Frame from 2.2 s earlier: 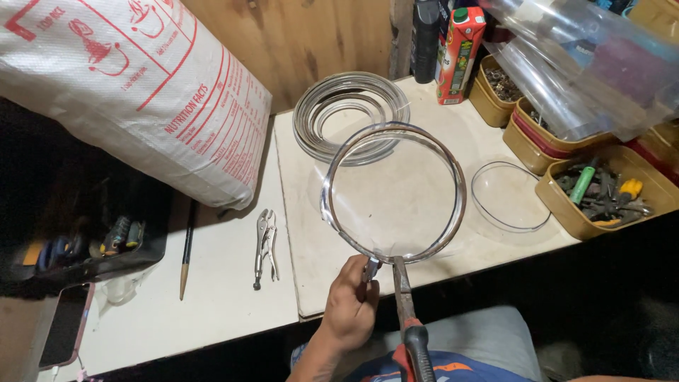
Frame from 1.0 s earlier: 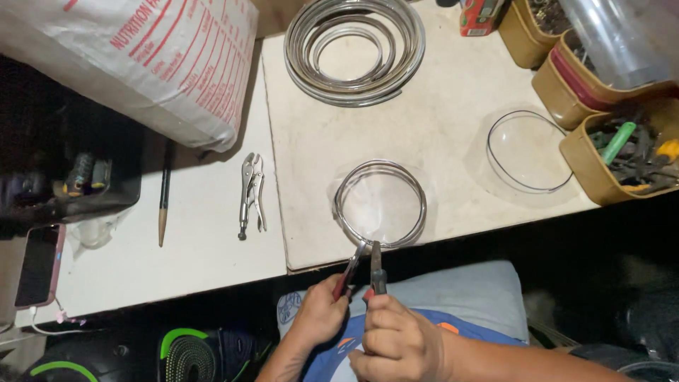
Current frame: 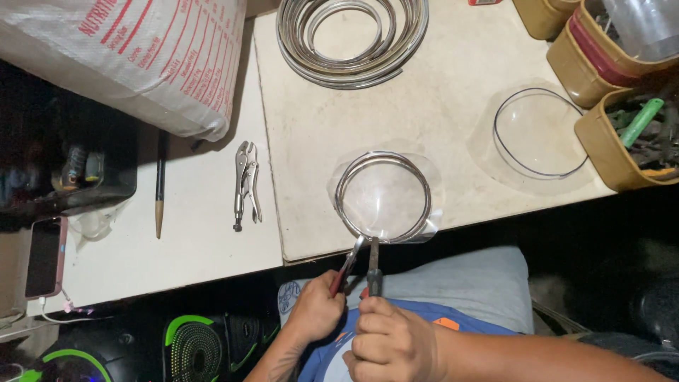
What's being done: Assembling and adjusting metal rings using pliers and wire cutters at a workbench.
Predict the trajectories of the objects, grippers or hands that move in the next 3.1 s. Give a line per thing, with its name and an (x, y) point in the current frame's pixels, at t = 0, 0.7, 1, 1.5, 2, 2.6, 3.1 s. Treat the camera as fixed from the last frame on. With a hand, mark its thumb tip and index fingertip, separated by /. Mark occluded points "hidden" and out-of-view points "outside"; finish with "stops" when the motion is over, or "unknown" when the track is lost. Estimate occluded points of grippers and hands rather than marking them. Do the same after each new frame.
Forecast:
maroon-handled slip-joint pliers: (342, 275) (336, 272) (338, 270) (323, 264) (318, 251) (334, 273) (336, 272)
left hand: (337, 297)/(341, 293) (332, 297)/(341, 281) (329, 297)/(334, 296) (324, 291)/(323, 290) (303, 279)/(306, 279) (332, 299)/(335, 293) (331, 299)/(331, 297)

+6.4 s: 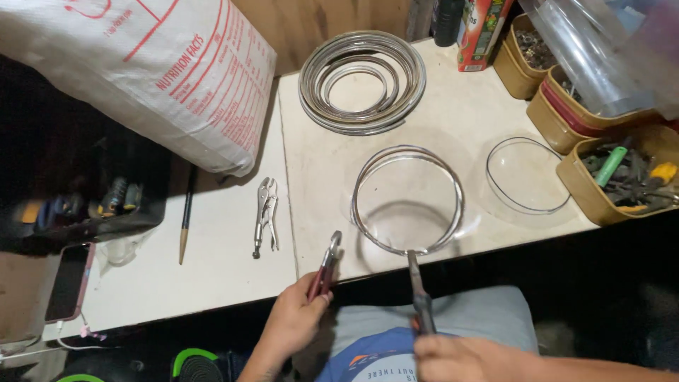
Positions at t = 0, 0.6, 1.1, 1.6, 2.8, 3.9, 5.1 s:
metal ring with clear plastic film: (407, 201) (403, 200) (403, 201) (402, 204) (375, 218) (405, 208) (405, 212)
maroon-handled slip-joint pliers: (324, 273) (306, 231) (305, 230) (305, 230) (305, 230) (305, 230) (373, 279)
red and black combination pliers: (422, 310) (401, 274) (355, 287) (260, 227) stops
left hand: (327, 296)/(331, 281) (339, 251)/(331, 246) (378, 306)/(387, 287) (292, 251)/(269, 225) (333, 241)/(343, 226) (275, 262)/(254, 246) (368, 314)/(374, 312)
right hand: outside (382, 348)/(384, 342) (373, 347)/(350, 343) (436, 198)/(446, 169) (434, 219)/(421, 196) (436, 194)/(438, 206) (428, 197)/(440, 210)

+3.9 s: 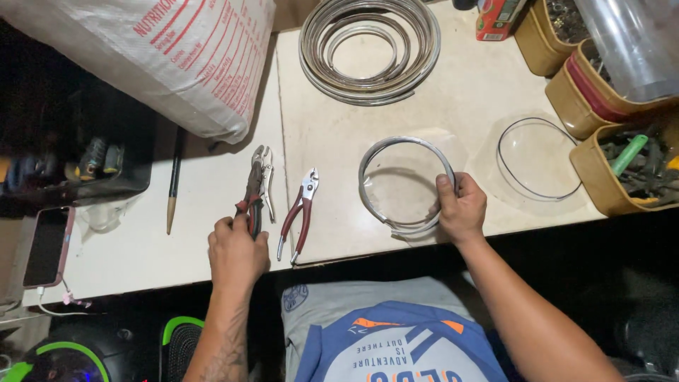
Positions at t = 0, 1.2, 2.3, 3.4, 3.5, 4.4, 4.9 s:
metal ring with clear plastic film: (406, 187) (407, 191) (405, 191) (403, 192) (403, 192) (400, 194) (396, 197)
maroon-handled slip-joint pliers: (301, 208) (371, 262) (375, 256) (377, 243) stops
left hand: (266, 236)/(244, 218) (361, 294)/(367, 293) (360, 285)/(357, 285) (361, 269)/(356, 277) (361, 269)/(357, 279) (354, 281)/(362, 288) (355, 278)/(358, 284)
right hand: (440, 174)/(440, 186) (432, 177)/(444, 192) (430, 175)/(444, 192) (426, 183)/(437, 193) (426, 184)/(437, 193) (424, 182)/(439, 191) (418, 191)/(431, 197)

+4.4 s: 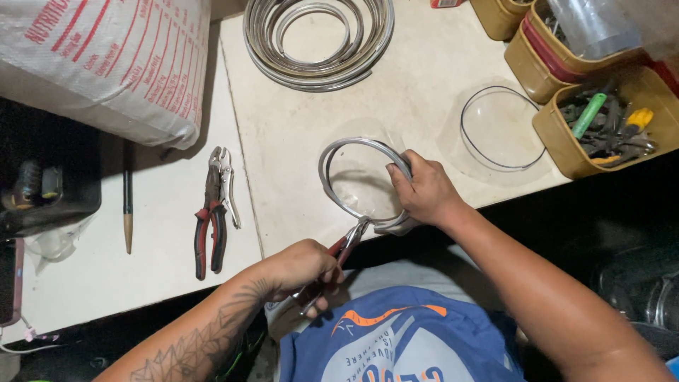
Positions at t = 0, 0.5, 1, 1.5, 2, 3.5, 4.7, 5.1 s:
metal ring with clear plastic film: (366, 184) (362, 187) (361, 188) (367, 184) (365, 180) (346, 182) (369, 154) (372, 148)
maroon-handled slip-joint pliers: (339, 250) (341, 249) (340, 249) (340, 261) (342, 254) (299, 210) (262, 230) (338, 262)
left hand: (327, 280)/(338, 285) (329, 277)/(333, 282) (328, 276)/(325, 275) (331, 292)/(342, 295) (336, 280)/(341, 285) (336, 225)/(324, 234) (283, 250)/(287, 250) (335, 293)/(352, 263)
right hand: (391, 168)/(407, 176) (384, 178)/(399, 182) (381, 181)/(396, 184) (394, 167)/(404, 174) (390, 159)/(403, 169) (340, 182)/(365, 146) (421, 178)/(418, 173) (422, 174)/(419, 180)

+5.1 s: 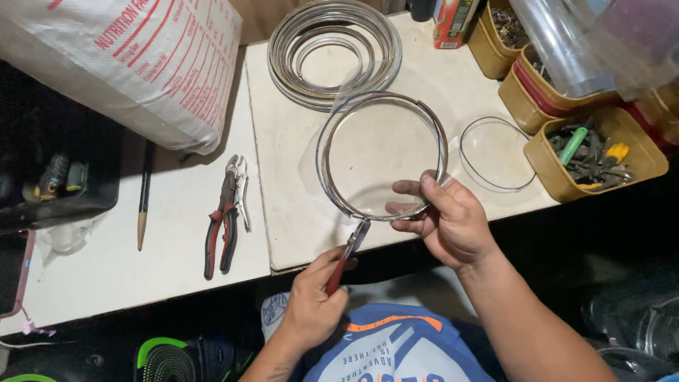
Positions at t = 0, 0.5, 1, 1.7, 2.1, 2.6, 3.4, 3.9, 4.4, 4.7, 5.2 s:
metal ring with clear plastic film: (381, 156) (388, 159) (401, 164) (397, 185) (400, 183) (390, 201) (389, 220) stops
maroon-handled slip-joint pliers: (343, 261) (343, 265) (337, 265) (308, 235) (309, 226) (327, 276) (337, 288) stops
left hand: (339, 290)/(356, 264) (336, 288)/(352, 272) (333, 287)/(351, 271) (307, 264)/(302, 249) (307, 253)/(300, 244) (338, 294)/(333, 305) (327, 313)/(340, 305) (328, 312)/(341, 304) (329, 308)/(342, 305) (334, 304)/(326, 311) (330, 305)/(340, 301)
right hand: (424, 181)/(421, 186) (430, 189)/(426, 187) (425, 218)/(429, 203) (416, 212)/(419, 215) (423, 212)/(425, 211) (398, 227)/(407, 227) (394, 254)/(409, 258) (395, 255)/(409, 259) (395, 253)/(409, 259) (395, 253)/(403, 258) (396, 254)/(396, 255)

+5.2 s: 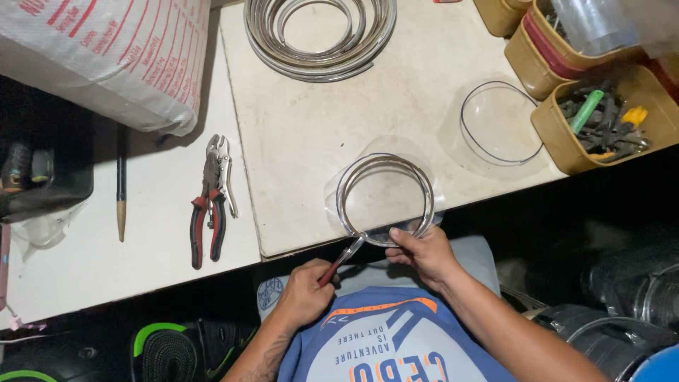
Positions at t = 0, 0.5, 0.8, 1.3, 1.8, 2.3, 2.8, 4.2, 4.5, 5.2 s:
metal ring with clear plastic film: (385, 199) (385, 199) (385, 199) (384, 198) (379, 207) (383, 203) (378, 206) (373, 208) (367, 212) (365, 215)
maroon-handled slip-joint pliers: (335, 267) (332, 268) (331, 268) (327, 273) (327, 276) (329, 276) (328, 275) (321, 279) (321, 280) (327, 288)
left hand: (325, 287)/(335, 282) (325, 282)/(318, 290) (327, 283)/(317, 292) (317, 300)/(330, 295) (320, 295)/(333, 281) (323, 291)/(338, 273) (321, 291)/(331, 282) (313, 298)/(330, 279) (314, 293)/(325, 279) (323, 298)/(330, 289)
right hand: (391, 233)/(392, 234) (391, 233)/(405, 236) (390, 231)/(401, 234) (390, 231)/(401, 234) (397, 238)/(408, 241) (398, 240)/(410, 236) (394, 239)/(404, 240) (390, 244)/(404, 247) (390, 246)/(402, 249) (389, 247)/(400, 252)

